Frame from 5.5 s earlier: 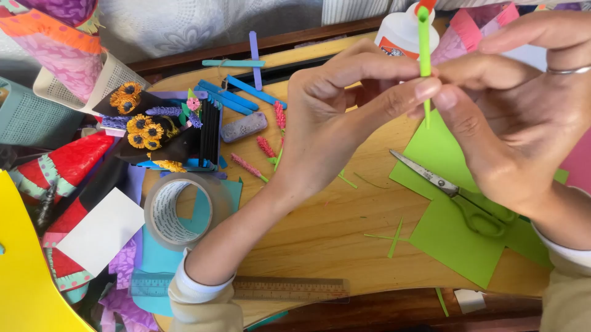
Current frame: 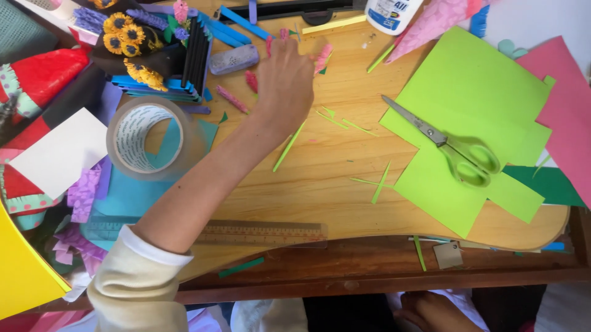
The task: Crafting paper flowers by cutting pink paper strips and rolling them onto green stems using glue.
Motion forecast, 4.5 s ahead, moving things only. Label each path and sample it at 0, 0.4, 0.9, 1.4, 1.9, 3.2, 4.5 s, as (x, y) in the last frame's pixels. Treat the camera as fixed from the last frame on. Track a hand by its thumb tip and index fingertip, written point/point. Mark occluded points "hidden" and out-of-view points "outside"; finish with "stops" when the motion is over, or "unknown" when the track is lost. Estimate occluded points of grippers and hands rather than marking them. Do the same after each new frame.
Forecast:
green-handled scissors: (440, 139) (440, 139) (440, 137) (441, 137) (507, 50) (385, 90) (378, 78)
long pink paper strip: (319, 65) (308, 70) (337, 102) (347, 95) (349, 75) (355, 18) (356, 31)
left hand: (295, 77)/(303, 74) (285, 73)/(288, 82) (326, 105)/(337, 104) (340, 103)/(345, 99) (342, 82)/(343, 84) (348, 12)/(356, 23) (352, 25)/(361, 40)
right hand: (398, 319)/(412, 317) (480, 266)/(471, 240) (481, 164)/(483, 144) (483, 154)/(482, 141) (451, 126)/(412, 106) (367, 134)/(365, 123) (375, 128)/(377, 128)

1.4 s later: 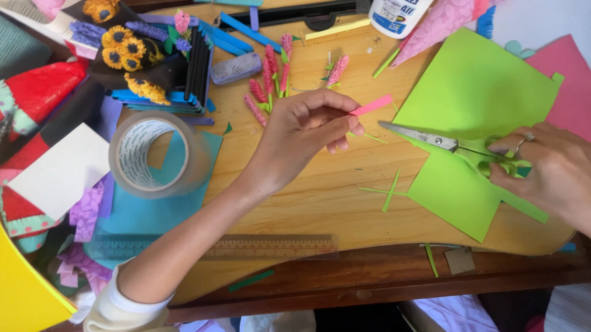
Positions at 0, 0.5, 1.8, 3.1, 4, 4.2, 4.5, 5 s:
green-handled scissors: (451, 144) (533, 64) (399, 104) (392, 93) (390, 93) stops
long pink paper strip: (360, 111) (364, 93) (375, 37) (374, 50) (374, 42) (373, 51) (369, 51) (370, 45)
left hand: (354, 120)/(358, 115) (356, 100)/(359, 104) (369, 33)/(377, 43) (371, 45)/(381, 60) (366, 38)/(370, 52) (370, 47)/(372, 66) (367, 48)/(370, 61) (367, 42)/(368, 54)
right hand: (494, 159)/(492, 146) (473, 143)/(427, 119) (383, 151)/(377, 137) (392, 146)/(390, 142) (391, 151)/(385, 137) stops

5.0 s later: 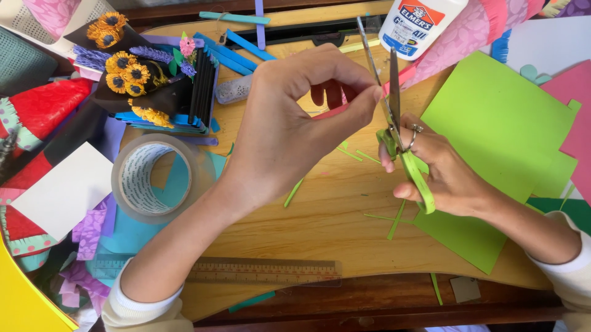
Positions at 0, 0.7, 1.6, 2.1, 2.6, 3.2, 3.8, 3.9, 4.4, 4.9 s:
green-handled scissors: (394, 130) (395, 129) (399, 126) (398, 127) (391, 125) (392, 124) (405, 112) (404, 112) (401, 116) (385, 143)
long pink paper strip: (379, 93) (381, 99) (382, 90) (387, 94) (377, 95) (364, 64) (341, 22) (346, 24) (336, 26) (332, 39)
left hand: (376, 92)/(376, 105) (379, 98)/(378, 114) (379, 85)/(379, 100) (384, 93)/(386, 106) (375, 97)/(376, 109) (358, 67)/(361, 71) (359, 65)/(353, 35) (360, 71)/(355, 28) (362, 65)/outside (327, 79)/(350, 13)
right hand: (398, 190)/(393, 171) (401, 190)/(396, 171) (405, 186)/(393, 169) (406, 188)/(397, 171) (396, 184)/(397, 173) (395, 180)/(383, 162) (413, 166)/(386, 162) (411, 166)/(385, 162) (406, 169)/(382, 160) (402, 195)/(391, 184)

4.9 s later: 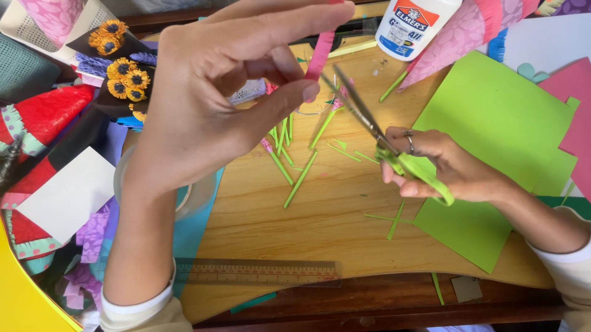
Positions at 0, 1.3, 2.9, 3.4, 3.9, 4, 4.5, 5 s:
green-handled scissors: (383, 143) (368, 154) (495, 141) stops
long pink paper strip: (325, 41) (346, 64) (343, 209) (366, 185) (317, 175) (330, 191) (333, 183) (336, 181)
left hand: (322, 80)/(341, 16) (298, 122)/(353, 77) (319, 231)/(321, 229) (349, 186)/(347, 181) (316, 170)/(317, 177) (329, 188)/(332, 188) (326, 184)/(330, 175) (328, 183)/(333, 176)
right hand: (399, 194)/(389, 183) (382, 198)/(413, 188) unknown

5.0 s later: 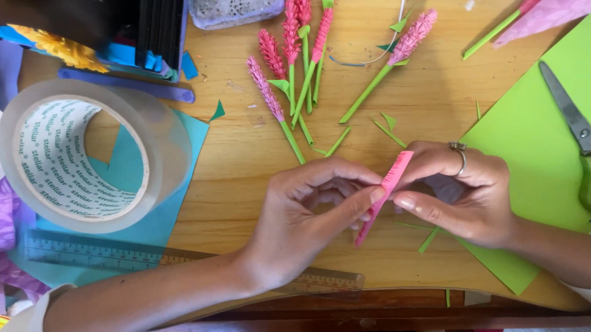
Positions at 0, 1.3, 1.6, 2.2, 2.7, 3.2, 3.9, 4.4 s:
long pink paper strip: (383, 192) (391, 191) (387, 198) (379, 217) (367, 215) (383, 210) (422, 183) (450, 171)
left hand: (377, 200)/(383, 187) (387, 200)/(389, 189) (378, 191)/(380, 204) (390, 202)/(395, 194) (391, 203)/(387, 208) (395, 215)/(396, 195) (375, 235)/(398, 210) (391, 227)/(397, 231)
right hand: (399, 201)/(390, 188) (398, 200)/(395, 186) (393, 204)/(391, 191) (386, 214)/(387, 206) (389, 207)/(393, 198) (408, 195)/(401, 191) (460, 156)/(458, 156) (503, 130)/(499, 136)

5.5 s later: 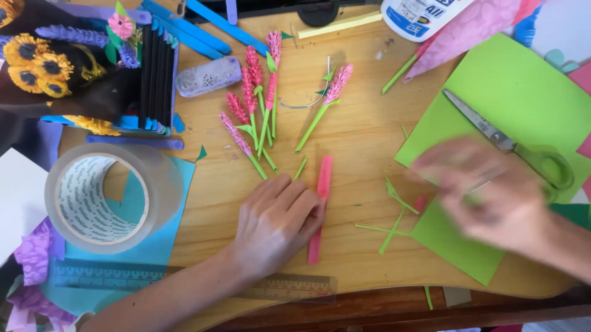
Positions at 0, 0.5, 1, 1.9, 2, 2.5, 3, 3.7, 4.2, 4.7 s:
long pink paper strip: (320, 208) (318, 207) (323, 196) (326, 188) stops
white Elmer's glue bottle: (425, 13) (442, 88) (458, 155) (395, 197) (395, 198) (392, 200) (392, 190) (403, 164) (401, 134) (404, 112)
left hand: (321, 193)/(304, 214) (322, 203)/(317, 204) (323, 225)/(328, 191) (329, 243)/(329, 185) (329, 244)/(329, 185) (331, 244)/(331, 185) (328, 242)/(328, 186) (331, 243)/(327, 179) (329, 246)/(324, 189) (327, 245)/(320, 195)

